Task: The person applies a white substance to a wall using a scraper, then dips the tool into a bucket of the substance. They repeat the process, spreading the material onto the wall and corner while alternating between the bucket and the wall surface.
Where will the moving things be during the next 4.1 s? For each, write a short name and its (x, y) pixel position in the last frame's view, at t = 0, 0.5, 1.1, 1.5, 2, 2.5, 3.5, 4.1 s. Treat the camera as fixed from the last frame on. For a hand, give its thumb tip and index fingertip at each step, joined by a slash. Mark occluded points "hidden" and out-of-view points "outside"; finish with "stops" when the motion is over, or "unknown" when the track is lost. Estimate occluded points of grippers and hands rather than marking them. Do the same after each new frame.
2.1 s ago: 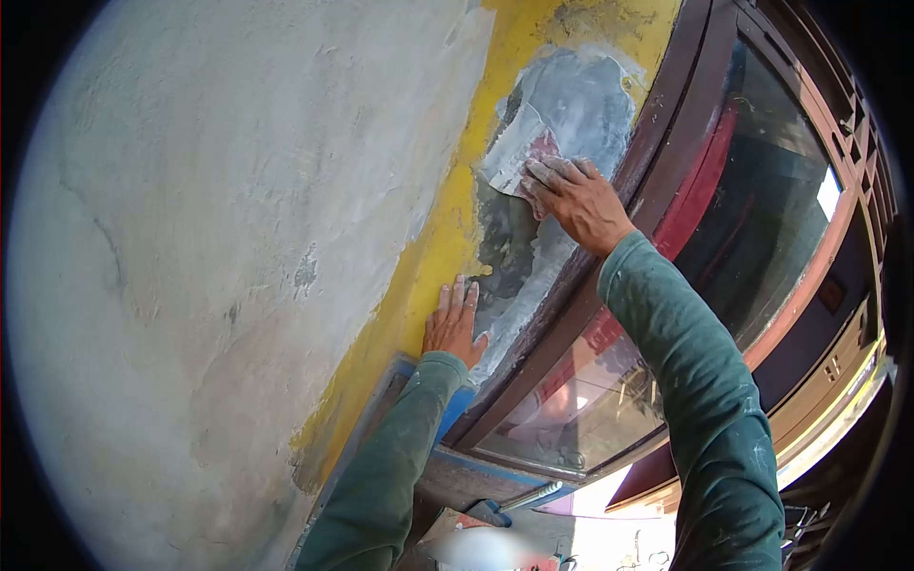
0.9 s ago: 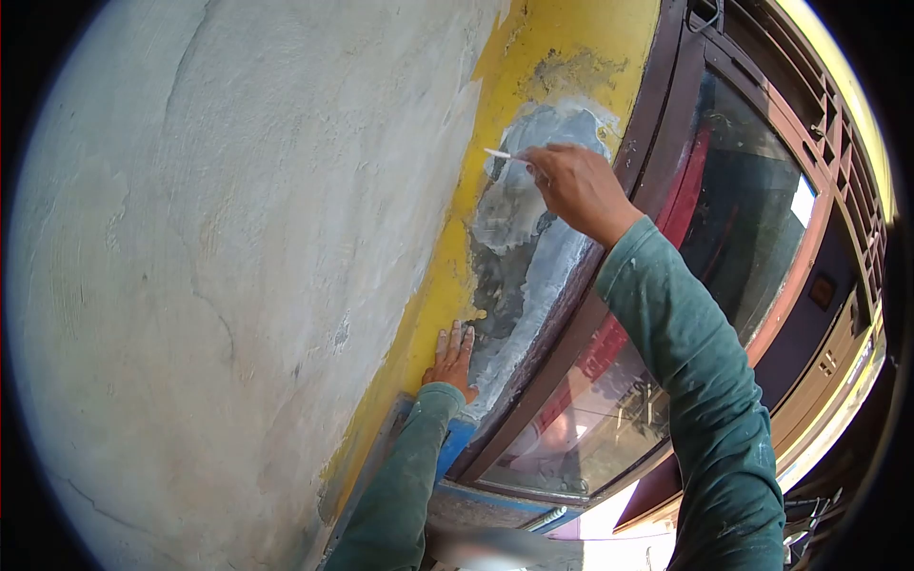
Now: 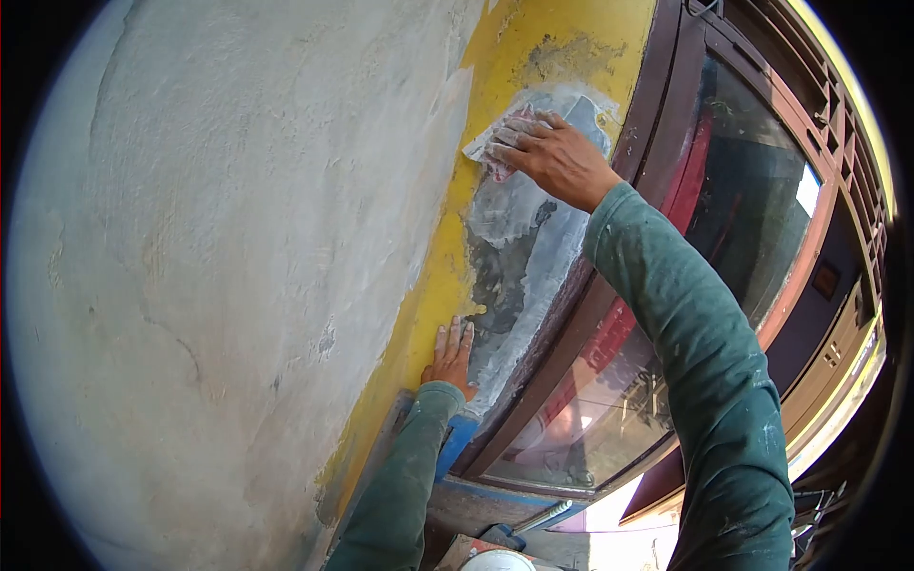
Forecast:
red and white flat scraper: (498, 141) (540, 154) (489, 212) (520, 129) (482, 276) (502, 301) (491, 295) (536, 154)
right hand: (527, 159)/(501, 145) (569, 179)/(545, 156) (482, 238)/(486, 231) (554, 151)/(535, 136) (483, 297)/(471, 284) (506, 323)/(495, 303) (507, 314)/(492, 298) (553, 177)/(540, 156)

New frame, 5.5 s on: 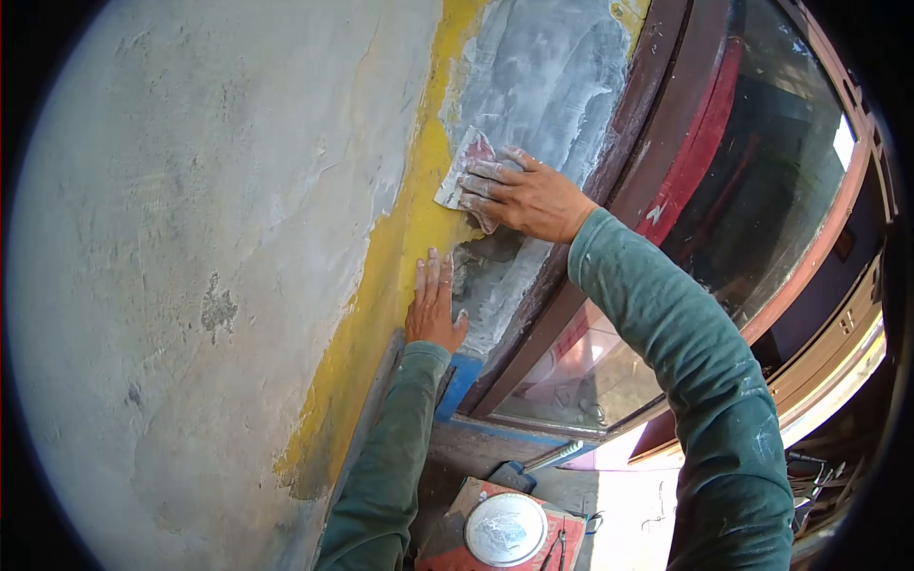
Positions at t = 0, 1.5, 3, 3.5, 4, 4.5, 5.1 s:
red and white flat scraper: (471, 174) (494, 188) (549, 119) (506, 274) (518, 245) (532, 259) (521, 275)
left hand: (460, 313)/(446, 256) (443, 329)/(429, 269) (449, 325)/(437, 258) (445, 325)/(436, 258) (443, 326)/(437, 258) (436, 327)/(436, 263) (435, 329)/(436, 263)
right hand: (498, 212)/(474, 197) (513, 218)/(494, 193) (563, 151)/(547, 117) (509, 306)/(499, 277) (508, 277)/(514, 238) (509, 287)/(530, 253) (499, 294)/(524, 272)

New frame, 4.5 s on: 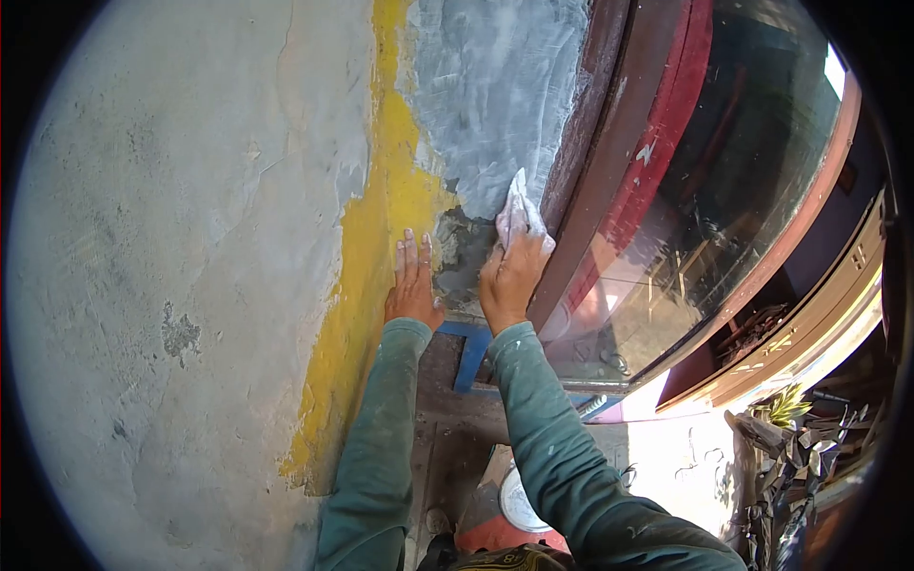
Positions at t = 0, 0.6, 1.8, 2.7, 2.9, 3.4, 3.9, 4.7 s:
red and white flat scraper: (520, 217) (511, 236) (455, 143) (470, 161) outside (434, 214) outside (503, 216)
left hand: (434, 302)/(424, 236) (434, 303)/(423, 236) (432, 306)/(422, 245) (443, 325)/(420, 270) (451, 319)/(427, 261) (438, 318)/(414, 261) (437, 304)/(413, 243) (438, 299)/(415, 241)
right hand: (500, 249)/(517, 211) (491, 259)/(514, 232) (468, 174)/(452, 142) (494, 196)/(471, 160) (534, 22)/outside (440, 234)/(419, 215) outside (511, 247)/(491, 215)

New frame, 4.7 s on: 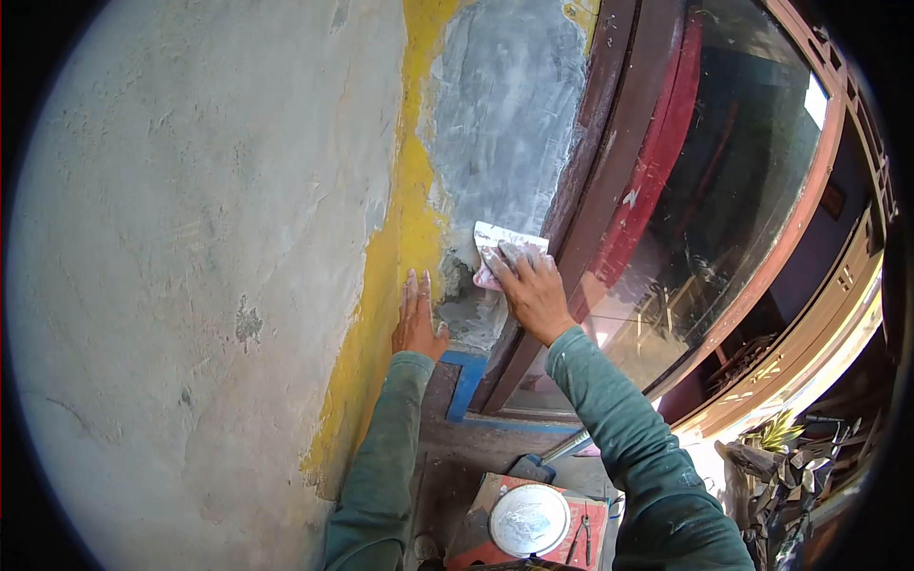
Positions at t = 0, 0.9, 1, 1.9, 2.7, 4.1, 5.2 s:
red and white flat scraper: (504, 253) (511, 428) (533, 462) (546, 517) (549, 520) (493, 425) (448, 359)
left hand: (440, 327)/(423, 273) (434, 317)/(428, 263) (436, 343)/(427, 298) outside outside (436, 446)/(434, 442) (433, 351)/(433, 354)
right hand: (510, 281)/(494, 251) (517, 434)/(517, 418) (538, 463)/(536, 457) (548, 528)/(541, 523) (550, 530)/(545, 527) (508, 434)/(505, 424) (460, 360)/(455, 354)

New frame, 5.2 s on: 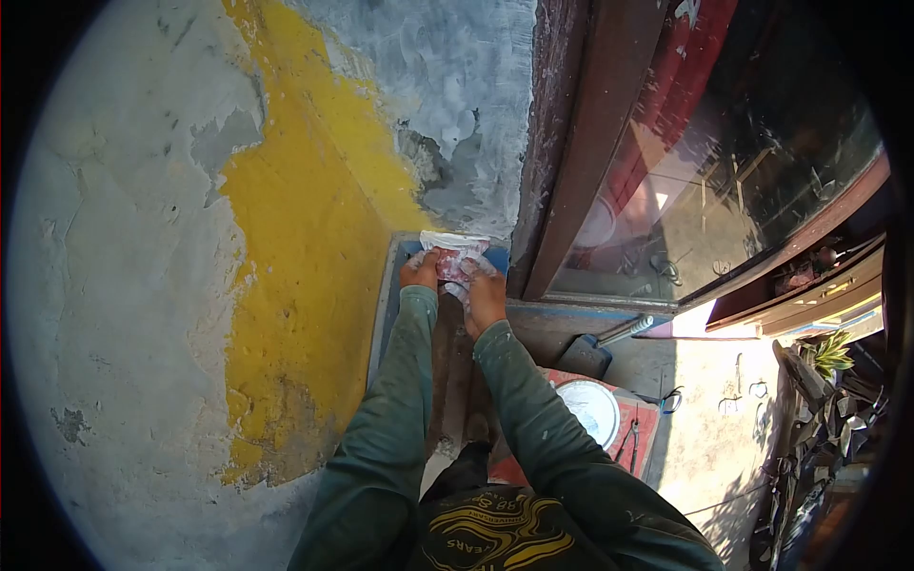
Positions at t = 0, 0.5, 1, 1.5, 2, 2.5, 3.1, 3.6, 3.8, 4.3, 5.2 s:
red and white flat scraper: (454, 257) (457, 230) (439, 183) (474, 280) (464, 259) (465, 258) (446, 257) (426, 216) (458, 248) (457, 225) (438, 240)
left hand: (436, 248)/(438, 250) (429, 201)/(417, 206) (406, 176)/(404, 177) (451, 290)/(453, 286) (403, 270)/(389, 253) (402, 278)/(387, 259) (401, 305)/(389, 293) (404, 306)/(396, 288) (385, 262)/(374, 243) (398, 260)/(380, 232) (449, 436)/(440, 412)
right hand: (466, 260)/(460, 251) (476, 218)/(466, 210) (469, 197)/(454, 183) (485, 300)/(487, 284) (469, 266)/(470, 253) (470, 261)/(472, 250) (447, 265)/(451, 248) (431, 231)/(435, 214) (458, 260)/(459, 242) (454, 232)/(467, 218) (478, 273)/(450, 246)

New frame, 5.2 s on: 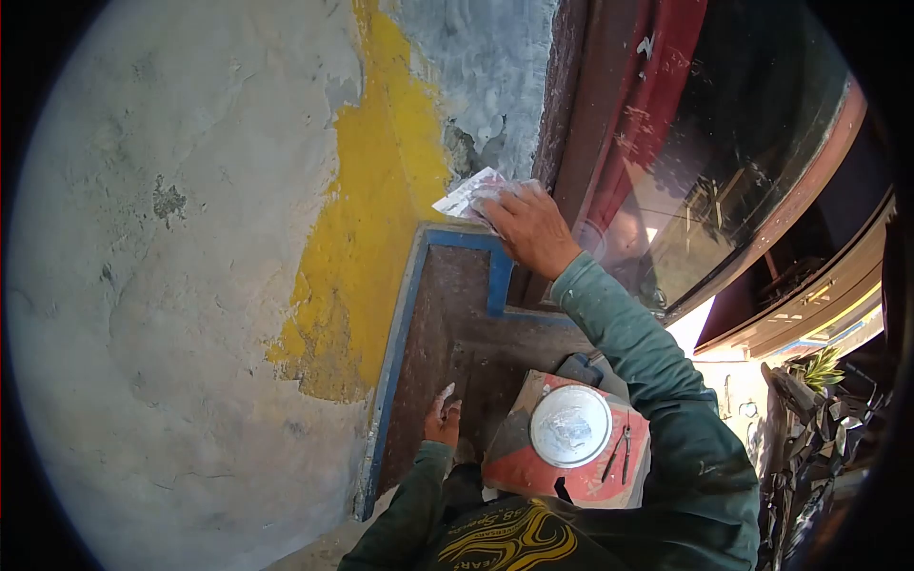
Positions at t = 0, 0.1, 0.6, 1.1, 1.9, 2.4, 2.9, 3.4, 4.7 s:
red and white flat scraper: (474, 198) (460, 188) (461, 131) (476, 99) (474, 187) (446, 141) (475, 130) (494, 202) (445, 1)
left hand: (458, 404)/(449, 385) (457, 412)/(449, 393) (448, 436)/(440, 422) (463, 431)/(450, 418) (448, 443)/(437, 433) (450, 442)/(442, 431) (454, 431)/(445, 417) (459, 437)/(451, 423) (449, 430)/(438, 416)
right hand: (502, 225)/(483, 203) (485, 224)/(461, 209) (486, 171)/(467, 158) (493, 138)/(467, 109) (474, 220)/(471, 205) (449, 169)/(439, 148) (495, 152)/(471, 126) (495, 225)/(480, 204) (475, 26)/outside

